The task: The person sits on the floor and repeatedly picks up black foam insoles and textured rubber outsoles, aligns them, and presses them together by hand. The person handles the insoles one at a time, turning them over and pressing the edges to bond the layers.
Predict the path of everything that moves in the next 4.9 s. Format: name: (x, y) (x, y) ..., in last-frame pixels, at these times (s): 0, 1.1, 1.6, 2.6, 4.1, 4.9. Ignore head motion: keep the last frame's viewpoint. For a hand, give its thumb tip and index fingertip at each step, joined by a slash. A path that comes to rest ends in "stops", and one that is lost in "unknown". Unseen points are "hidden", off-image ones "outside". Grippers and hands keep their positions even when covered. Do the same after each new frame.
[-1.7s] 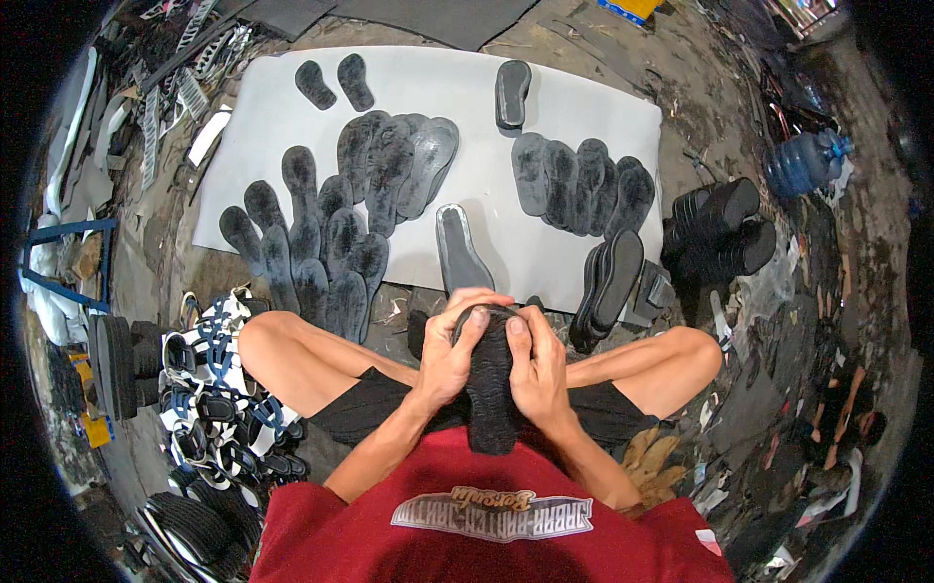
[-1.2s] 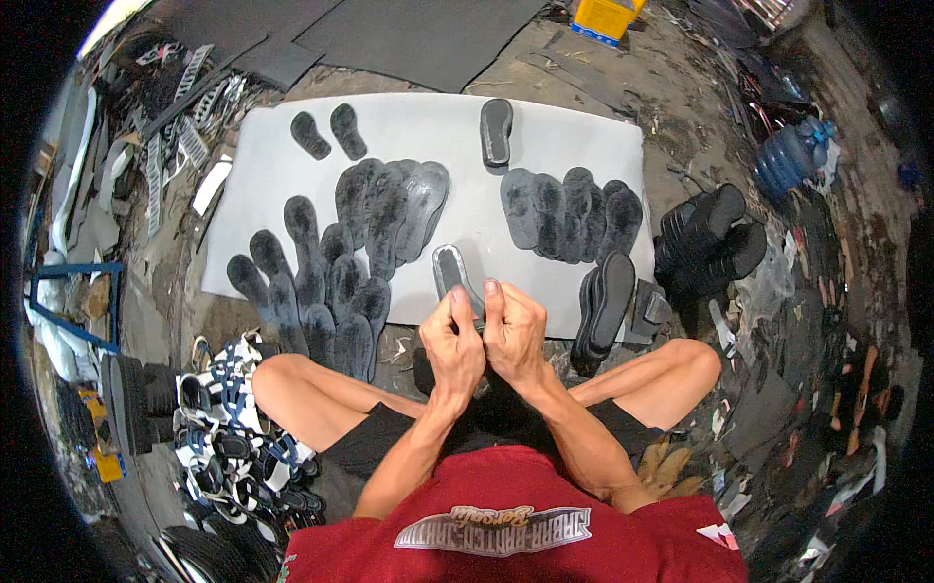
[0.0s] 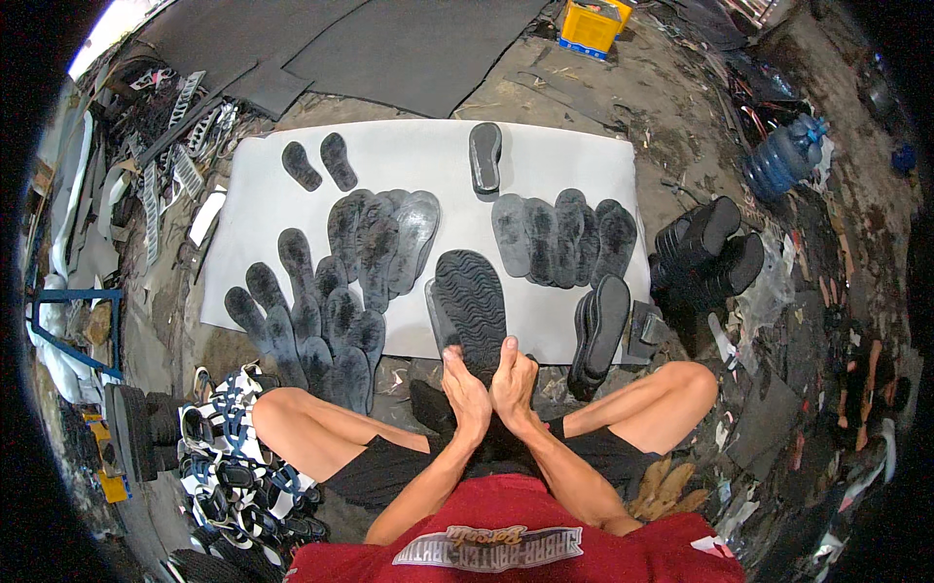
black foam sole with treaded outsole: (471, 318) (493, 153) stops
black textured rubber outsole: (339, 160) (339, 160) (343, 152) (543, 388) (532, 365) (458, 392)
black foam insole: (454, 322) (454, 322) (454, 322) (450, 336) (446, 387) (444, 390)
left hand: (444, 348)/(465, 352) (373, 215)/(356, 217) (354, 164)/(345, 185) (457, 319)/(421, 314) (354, 343)/(400, 282) (402, 349)/(451, 284)
right hand: (510, 341)/(500, 367) (482, 192)/(497, 176) (519, 350)/(522, 340) (550, 385)/(542, 388) (557, 399)/(535, 351) (473, 442)/(480, 390)

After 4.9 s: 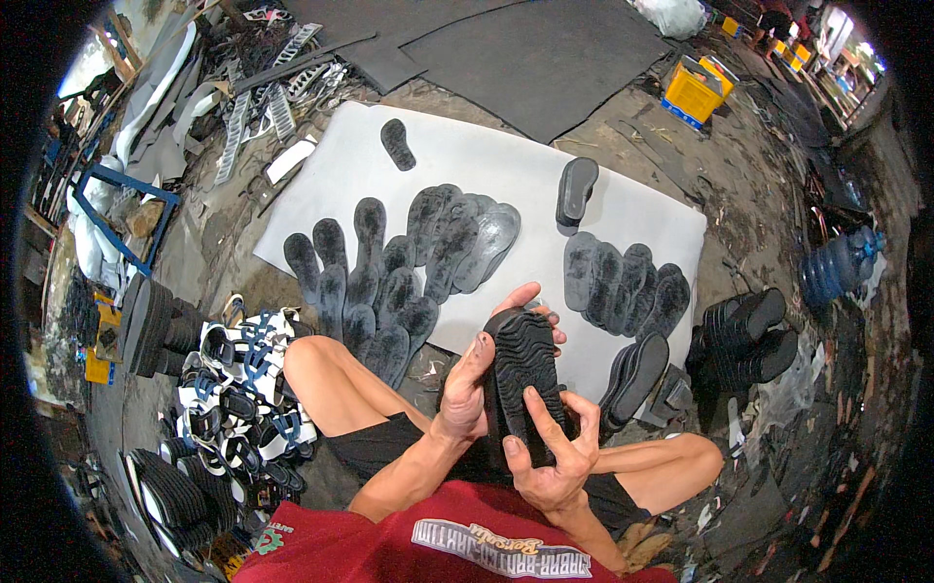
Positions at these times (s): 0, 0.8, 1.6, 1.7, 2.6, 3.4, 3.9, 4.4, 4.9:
black textured rubber outsole: (525, 382) (518, 380) (584, 399) (583, 418) (589, 436) (542, 447) (539, 448) (537, 420) (523, 399)
black foam insole: (493, 385) (493, 386) (568, 383) (569, 398) (572, 420) (535, 443) (532, 444) (529, 419) (516, 397)
left hand: (480, 331)/(531, 290) (484, 325)/(521, 297) (468, 388)/(551, 372) (524, 393)/(578, 425) (560, 425)/(586, 460) (522, 380)/(566, 391) (540, 412)/(565, 392) (531, 348)/(518, 372) (499, 318)/(501, 352)
right hand: (504, 440)/(530, 392) (504, 437)/(523, 387) (644, 382)/(654, 363) (649, 382)/(653, 368) (640, 383)/(645, 376) (564, 414)/(579, 408) (562, 413)/(575, 409) (556, 373)/(555, 391) (554, 365)/(540, 373)

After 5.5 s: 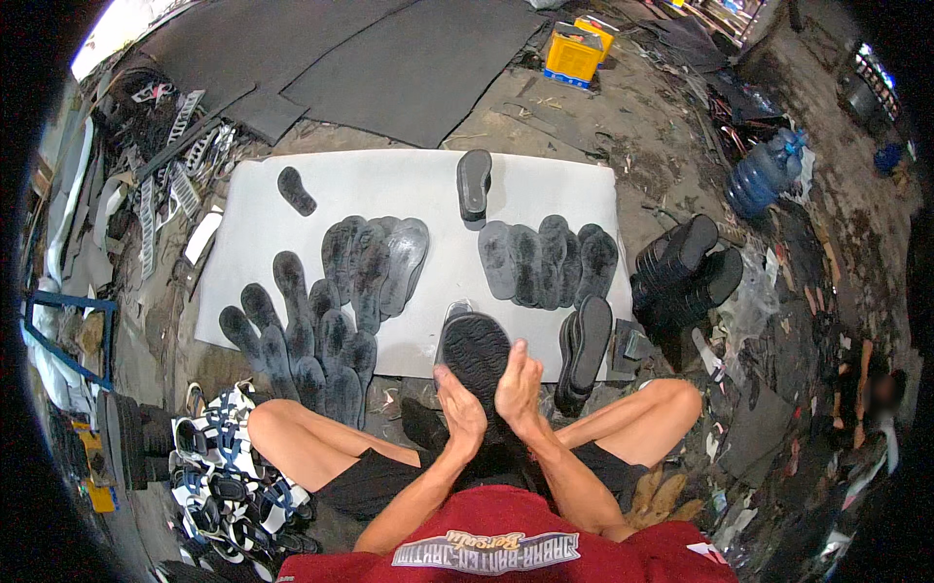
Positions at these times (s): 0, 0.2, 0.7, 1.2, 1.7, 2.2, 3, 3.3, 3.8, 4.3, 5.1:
black textured rubber outsole: (479, 367) (457, 346) (448, 322) (495, 365) (487, 392) (451, 363) hidden hidden hidden hidden hidden
black foam insole: (479, 367) (457, 346) (449, 322) (484, 367) (495, 386) (443, 353) (480, 179) stops
black textured rubber outsole: (296, 191) (296, 191) (296, 191) (296, 191) (296, 191) (296, 191) (296, 191) (296, 190) (461, 214) (539, 430) (519, 366)
black foam insole: (457, 315) (457, 315) (457, 315) (457, 315) (457, 315) (457, 315) (457, 315) (457, 315) (457, 315) (463, 350) (411, 408)
left hand: (434, 366)/(441, 357) (415, 341)/(434, 339) (419, 348)/(446, 358) (507, 366)/(462, 290) (530, 408)/(477, 348) (454, 326)/(421, 341) (331, 216)/(305, 231) (316, 214)/(298, 227) (444, 267)/(452, 284) (477, 343)/(437, 318) (353, 339)/(387, 290)
right hand: (519, 341)/(502, 372) (492, 364)/(491, 360) (499, 348)/(488, 364) (505, 375)/(481, 392) (482, 421)/(497, 364) (472, 418)/(469, 373) (481, 273)/(491, 254) (514, 394)/(513, 386) (501, 289)/(506, 241) (534, 400)/(515, 408) (571, 346)/(506, 338)

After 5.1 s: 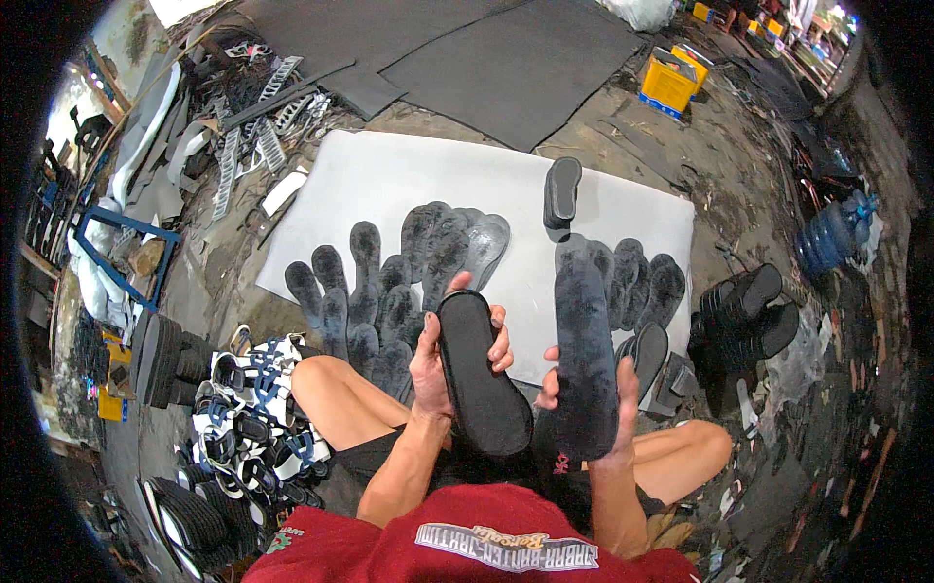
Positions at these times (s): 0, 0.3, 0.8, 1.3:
black textured rubber outsole: (585, 357) (530, 368) (485, 374) (483, 371)
black foam insole: (482, 373) (492, 380) (487, 388) (490, 391)
left hand: (424, 311)/(465, 272) (441, 328)/(482, 278) (467, 340)/(511, 287) (477, 342)/(516, 289)
right hand: (627, 358)/(568, 341) (521, 426)/(545, 378) (501, 428)/(521, 386) (505, 425)/(523, 383)

